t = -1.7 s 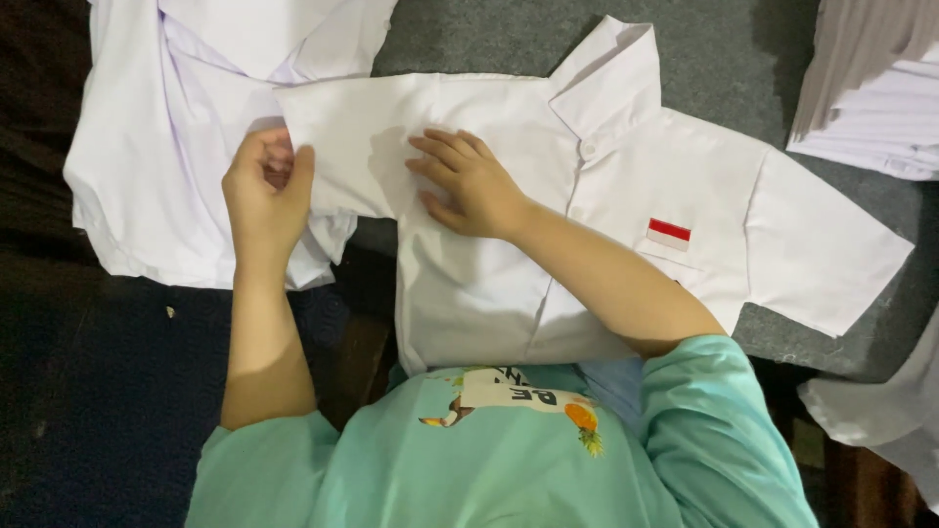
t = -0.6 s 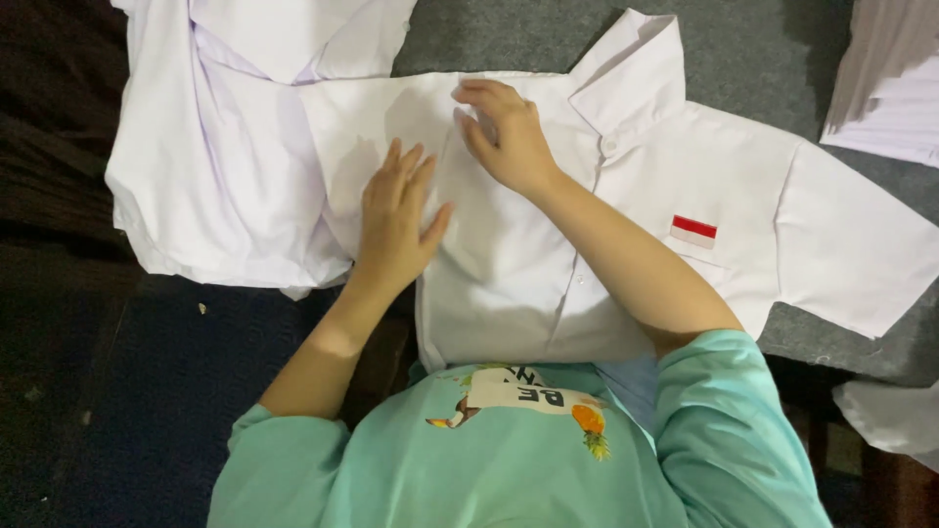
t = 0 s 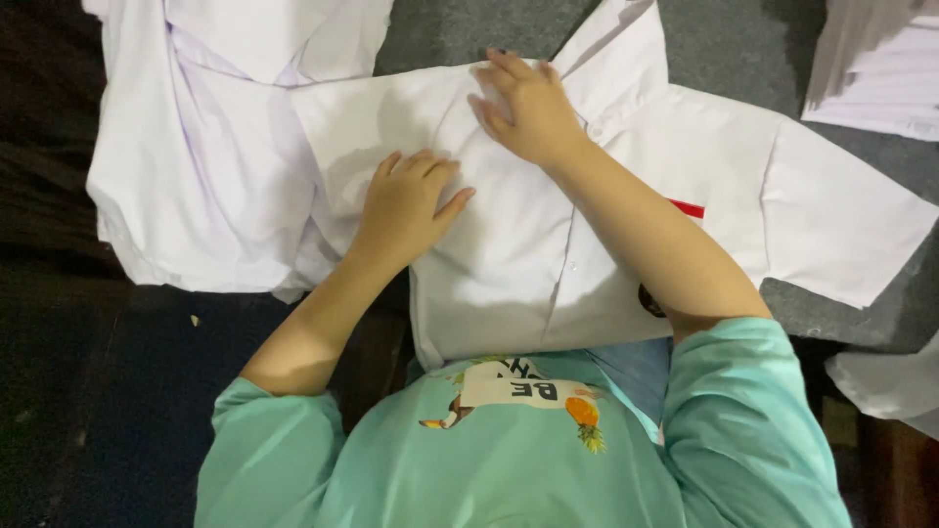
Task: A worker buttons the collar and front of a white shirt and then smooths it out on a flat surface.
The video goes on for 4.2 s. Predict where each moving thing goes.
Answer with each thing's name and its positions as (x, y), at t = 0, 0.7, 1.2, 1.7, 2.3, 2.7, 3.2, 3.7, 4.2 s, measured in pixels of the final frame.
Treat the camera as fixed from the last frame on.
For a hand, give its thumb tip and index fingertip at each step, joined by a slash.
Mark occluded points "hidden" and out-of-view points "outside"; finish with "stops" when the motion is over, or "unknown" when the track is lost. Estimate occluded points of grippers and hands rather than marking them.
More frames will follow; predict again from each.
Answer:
white short-sleeved shirt with flag and crest patches: (568, 242) (585, 211) (588, 206) (589, 201) (588, 196) stops
left hand: (469, 193)/(458, 167) (592, 34)/(577, 43) (581, 68)/(583, 52) (570, 59)/(571, 60) (574, 37)/(575, 56) (602, 40)/(604, 22) (574, 51)/(603, 22) (658, 67)/(649, 91) (652, 74)/(646, 77)
right hand: (476, 103)/(476, 71) (626, 96)/(660, 102) (637, 83)/(640, 78) (614, 104)/(652, 93) (598, 100)/(595, 92) (555, 136)/(569, 112) (675, 53)/(674, 57) (692, 79)/(686, 74) (658, 77)/(661, 113)

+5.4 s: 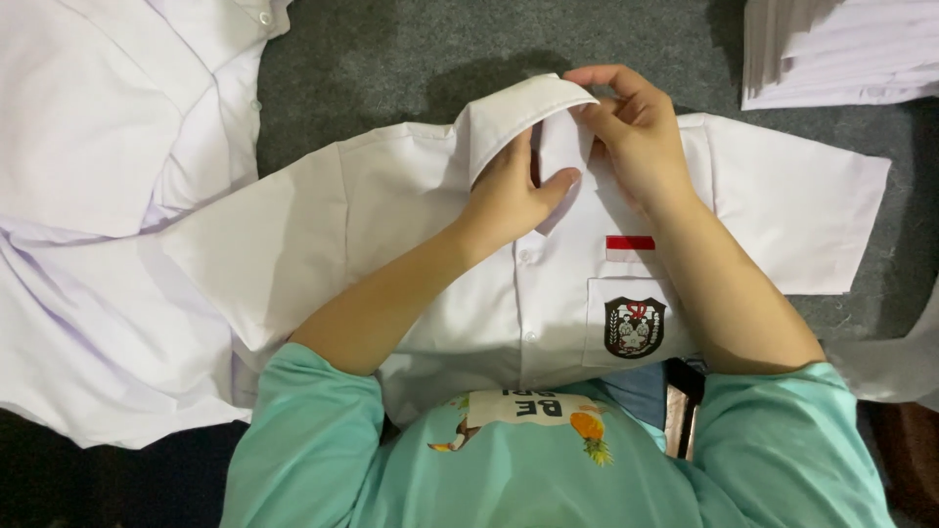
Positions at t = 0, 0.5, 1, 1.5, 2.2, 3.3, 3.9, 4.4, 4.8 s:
left hand: (573, 175)/(533, 99) (557, 133)/(565, 116) (541, 194)/(569, 88) (508, 83)/(490, 50) (489, 77)/(479, 86) (493, 90)/(494, 73) (485, 92)/(492, 81) (469, 71)/(460, 103) (465, 69)/(469, 82)
right hand: (580, 106)/(567, 83) (544, 179)/(573, 209) (560, 180)/(546, 170) (541, 127)/(557, 109) (559, 120)/(562, 117) (576, 111)/(578, 110) (580, 94)/(588, 102) (498, 180)/(494, 177) (503, 167)/(511, 194)

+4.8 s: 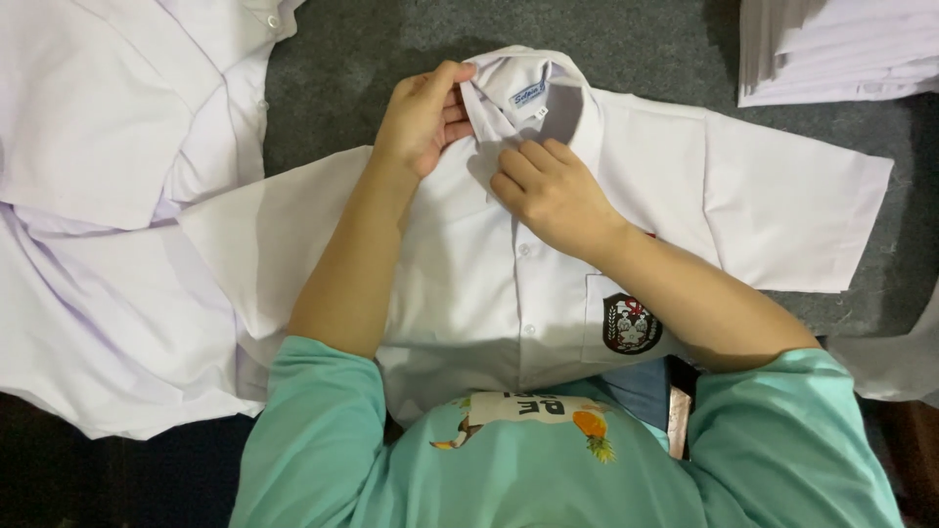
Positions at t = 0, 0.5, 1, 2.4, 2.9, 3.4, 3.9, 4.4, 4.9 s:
left hand: (471, 69)/(475, 81) (489, 72)/(443, 105) (487, 74)/(479, 111) (503, 80)/(505, 51) (482, 77)/(479, 75) (486, 75)/(495, 91) (485, 58)/(494, 75) (504, 77)/(522, 78) (517, 85)/(459, 138)
right hand: (508, 163)/(515, 190) (552, 111)/(573, 89) (602, 83)/(601, 80) (591, 88)/(593, 96) (618, 79)/(618, 84) (490, 187)/(504, 144) (522, 145)/(529, 155) (533, 140)/(535, 150) (513, 144)/(510, 118)

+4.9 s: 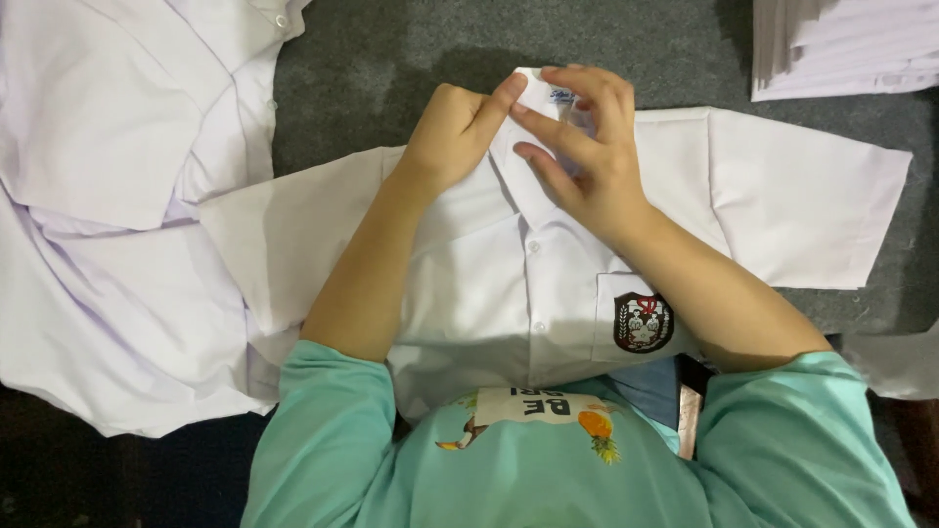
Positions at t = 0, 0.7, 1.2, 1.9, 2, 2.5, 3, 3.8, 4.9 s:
left hand: (521, 82)/(463, 136) (524, 95)/(467, 117) (488, 78)/(491, 86) (521, 92)/(500, 92) (518, 88)/(496, 89) (519, 91)/(499, 98) (523, 89)/(496, 90) (456, 116)/(489, 83) (500, 78)/(490, 45)
right hand: (518, 140)/(515, 114) outside/(720, 9) (632, 47)/(609, 73) (590, 73)/(591, 99) (634, 36)/(592, 85) (609, 104)/(601, 121) (622, 63)/(631, 103) (602, 137)/(578, 89) (611, 93)/(595, 63)

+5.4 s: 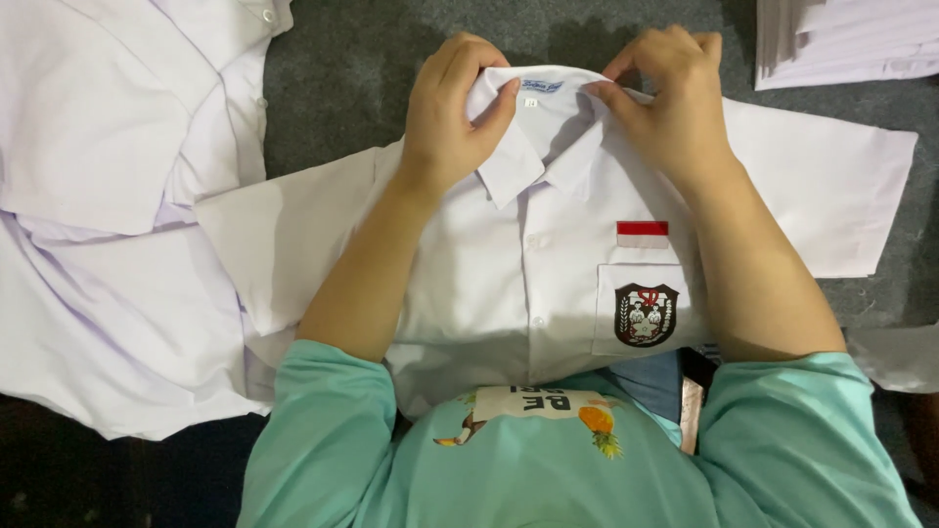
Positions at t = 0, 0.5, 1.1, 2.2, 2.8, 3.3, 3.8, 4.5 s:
left hand: (509, 77)/(501, 77) (507, 78)/(498, 77) (509, 85)/(501, 84) (492, 76)/(485, 69) (465, 65)/(424, 95) (486, 113)/(481, 86) (495, 132)/(473, 103) (529, 157)/(491, 78)
right hand: (591, 88)/(613, 87) (601, 93)/(601, 75) (585, 96)/(587, 98) (606, 57)/(604, 86) (596, 78)/(662, 106) (582, 102)/(617, 101) (580, 96)/(633, 99) (530, 147)/(572, 70)

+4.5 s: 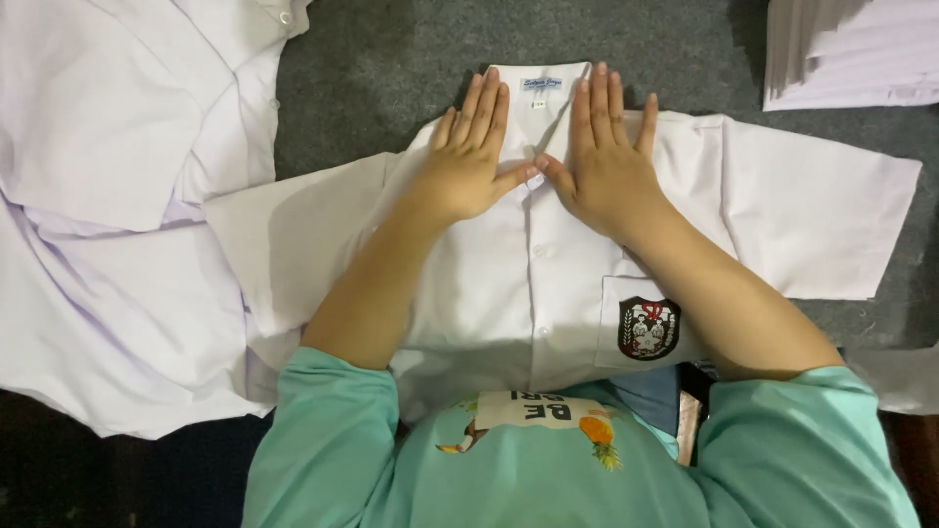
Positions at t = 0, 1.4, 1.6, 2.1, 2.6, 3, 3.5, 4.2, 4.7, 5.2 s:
white short-sleeved shirt with flag and crest patches: (537, 254) (534, 265) (538, 264) (541, 276) (542, 264) (538, 256) stops
left hand: (538, 166)/(503, 85) (510, 170)/(508, 113) (514, 139)/(502, 86) (572, 167)/(550, 99) (601, 208)/(585, 138) (412, 129)/(399, 142) (388, 118)/(338, 121) (610, 101)/(567, 83) (597, 97)/(616, 88) (599, 94)/(612, 86)
right hand: (540, 156)/(584, 81) (532, 178)/(535, 113) (517, 216)/(503, 162) (620, 144)/(576, 112) (570, 144)/(589, 69) (631, 124)/(650, 118) (627, 115)/(654, 117) (608, 141)/(664, 112) (724, 154)/(777, 125) outside

